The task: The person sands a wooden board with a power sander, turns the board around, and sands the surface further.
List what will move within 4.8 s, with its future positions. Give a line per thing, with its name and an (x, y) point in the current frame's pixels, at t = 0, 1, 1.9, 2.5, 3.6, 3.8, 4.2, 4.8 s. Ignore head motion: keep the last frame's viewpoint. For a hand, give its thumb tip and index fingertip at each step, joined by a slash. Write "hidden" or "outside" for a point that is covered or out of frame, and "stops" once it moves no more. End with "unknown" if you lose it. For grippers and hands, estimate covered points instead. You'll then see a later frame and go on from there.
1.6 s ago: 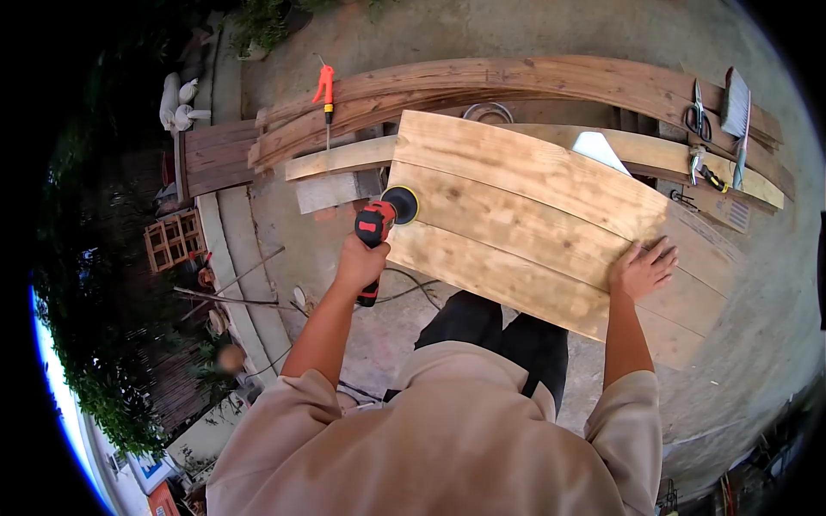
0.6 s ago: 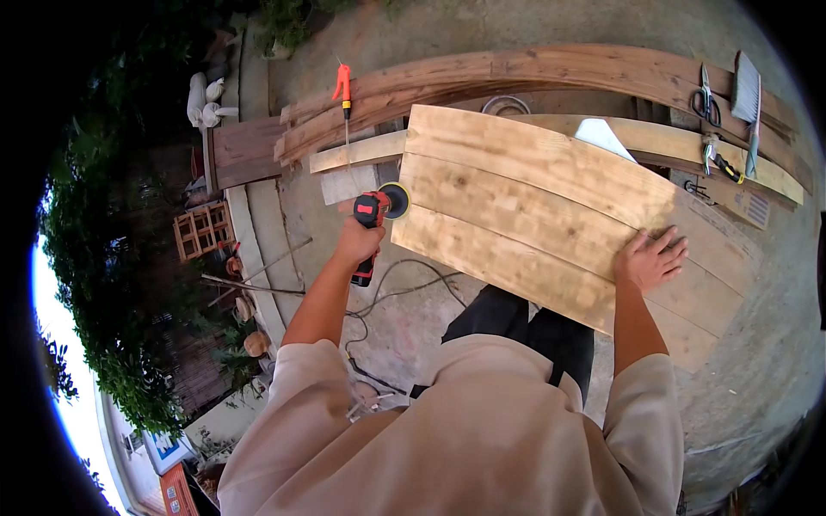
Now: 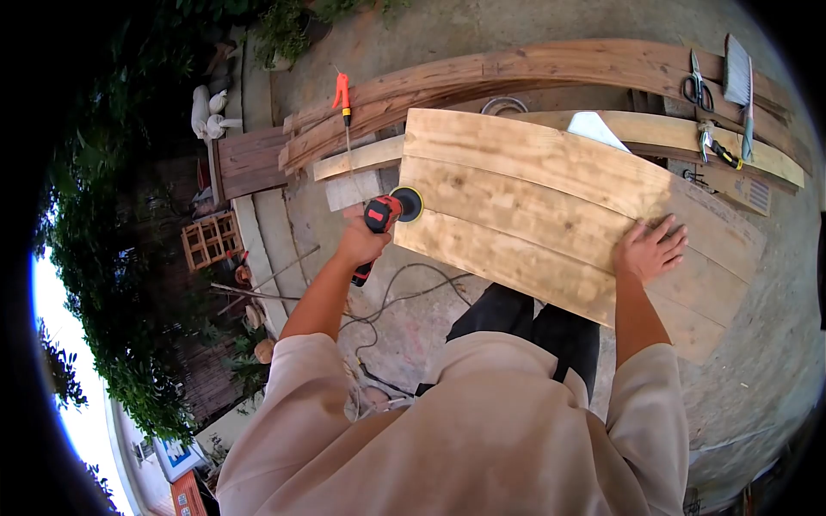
red and black cordless drill with sanding disc: (382, 214) (377, 215) (376, 206) (374, 189) (376, 198) (375, 206) (389, 206) (384, 210)
left hand: (385, 237)/(379, 238) (387, 239)/(385, 236) (387, 230)/(385, 224) (388, 213)/(387, 206) (385, 222)/(384, 219) (387, 228)/(385, 227) (399, 229)/(399, 227) (393, 234)/(393, 234)

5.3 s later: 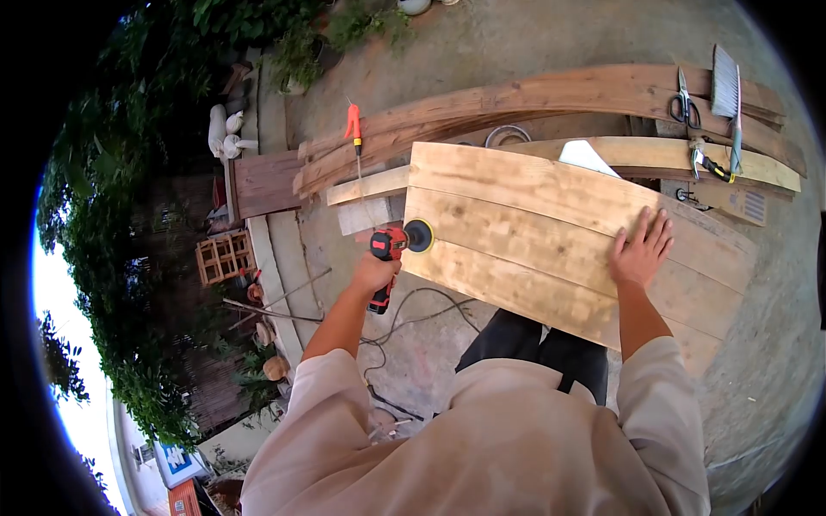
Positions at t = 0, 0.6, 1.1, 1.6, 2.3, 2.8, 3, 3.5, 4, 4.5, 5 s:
red and black cordless drill with sanding disc: (388, 244) (394, 240) (395, 242) (396, 243) (408, 249) (401, 246) (396, 241) (402, 246) (411, 254) (390, 240) (386, 225)
left hand: (395, 265)/(393, 266) (402, 261)/(399, 264) (400, 262)/(397, 264) (401, 263)/(398, 265) (411, 270)/(407, 272) (409, 268)/(407, 268) (407, 263)/(403, 266) (411, 268)/(407, 270) (417, 274)/(413, 276) (399, 260)/(397, 261) (393, 247)/(393, 247)

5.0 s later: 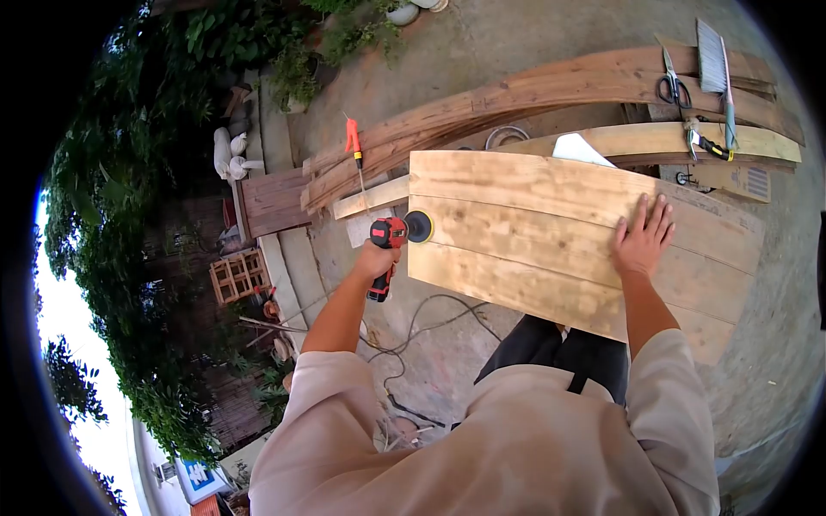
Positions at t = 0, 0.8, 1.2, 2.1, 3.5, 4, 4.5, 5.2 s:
red and black cordless drill with sanding disc: (388, 233) (395, 215) (408, 218) (421, 219) (415, 255) (415, 256) (427, 257) (425, 259)
left hand: (397, 254)/(396, 254) (408, 237)/(406, 239) (416, 240)/(414, 242) (433, 244)/(431, 238) (430, 276)/(428, 275) (429, 277)/(427, 278) (438, 278)/(436, 280) (436, 279)/(433, 281)

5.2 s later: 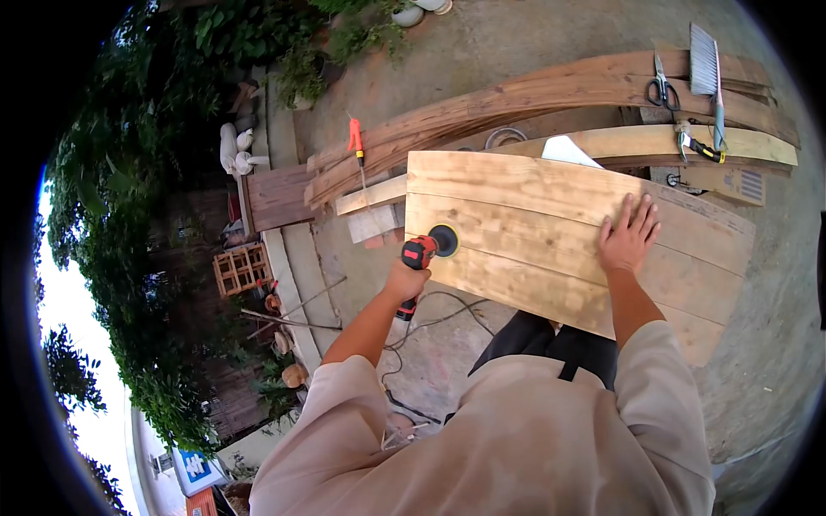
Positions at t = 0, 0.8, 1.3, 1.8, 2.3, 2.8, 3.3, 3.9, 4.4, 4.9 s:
red and black cordless drill with sanding disc: (418, 253) (415, 256) (416, 259) (429, 262) (436, 253) (421, 256) (429, 259) (420, 256) (403, 242) (402, 233)
left hand: (428, 272)/(425, 274) (423, 278)/(422, 276) (423, 280)/(420, 280) (432, 283)/(428, 284) (437, 276)/(431, 271) (431, 278)/(428, 279) (433, 281)/(428, 281) (430, 279)/(425, 280) (415, 265)/(414, 262) (413, 253)/(411, 252)

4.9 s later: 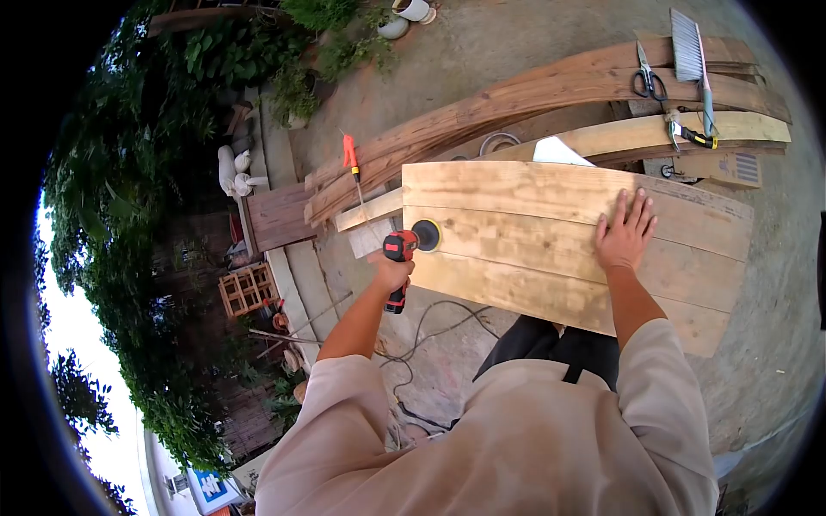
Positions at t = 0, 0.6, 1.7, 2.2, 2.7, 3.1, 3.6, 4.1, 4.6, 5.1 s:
red and black cordless drill with sanding disc: (400, 246) (399, 249) (403, 239) (406, 226) (404, 223) (426, 221) (434, 223) (441, 226) (433, 230) (441, 248)
left hand: (412, 265)/(410, 265) (410, 270)/(408, 269) (412, 262)/(411, 260) (416, 248)/(413, 248) (416, 244)/(413, 246) (432, 243)/(427, 245) (439, 245)/(432, 248) (455, 246)/(450, 251) (449, 251)/(446, 256) (450, 267)/(446, 271)

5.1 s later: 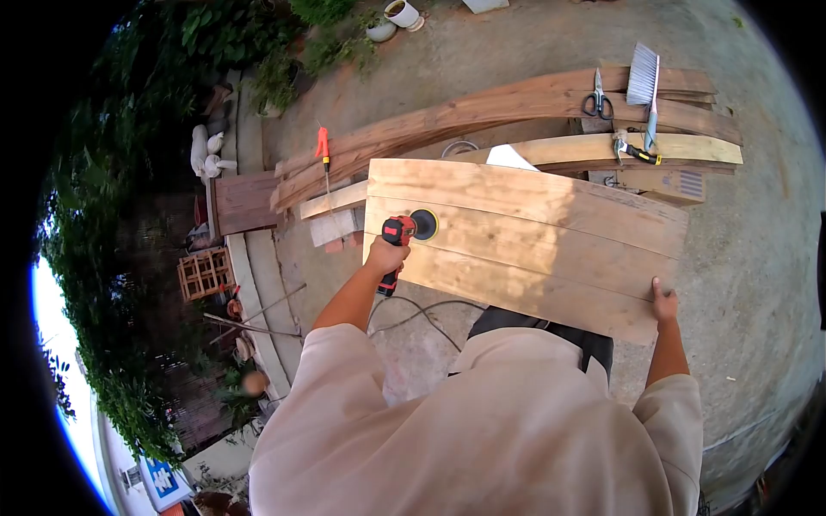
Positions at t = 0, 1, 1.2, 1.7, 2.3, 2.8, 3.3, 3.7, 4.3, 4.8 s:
red and black cordless drill with sanding disc: (398, 231) (380, 229) (379, 232) (373, 218) (379, 173) (393, 172) (397, 162) (347, 166) (358, 175) (439, 160)
left hand: (404, 248)/(401, 251) (392, 247)/(390, 249) (392, 250)/(389, 251) (385, 235)/(383, 236) (389, 192)/(387, 196) (397, 191)/(396, 193) (403, 182)/(402, 181) (362, 180)/(362, 183) (372, 192)/(371, 192) (444, 182)/(440, 183)

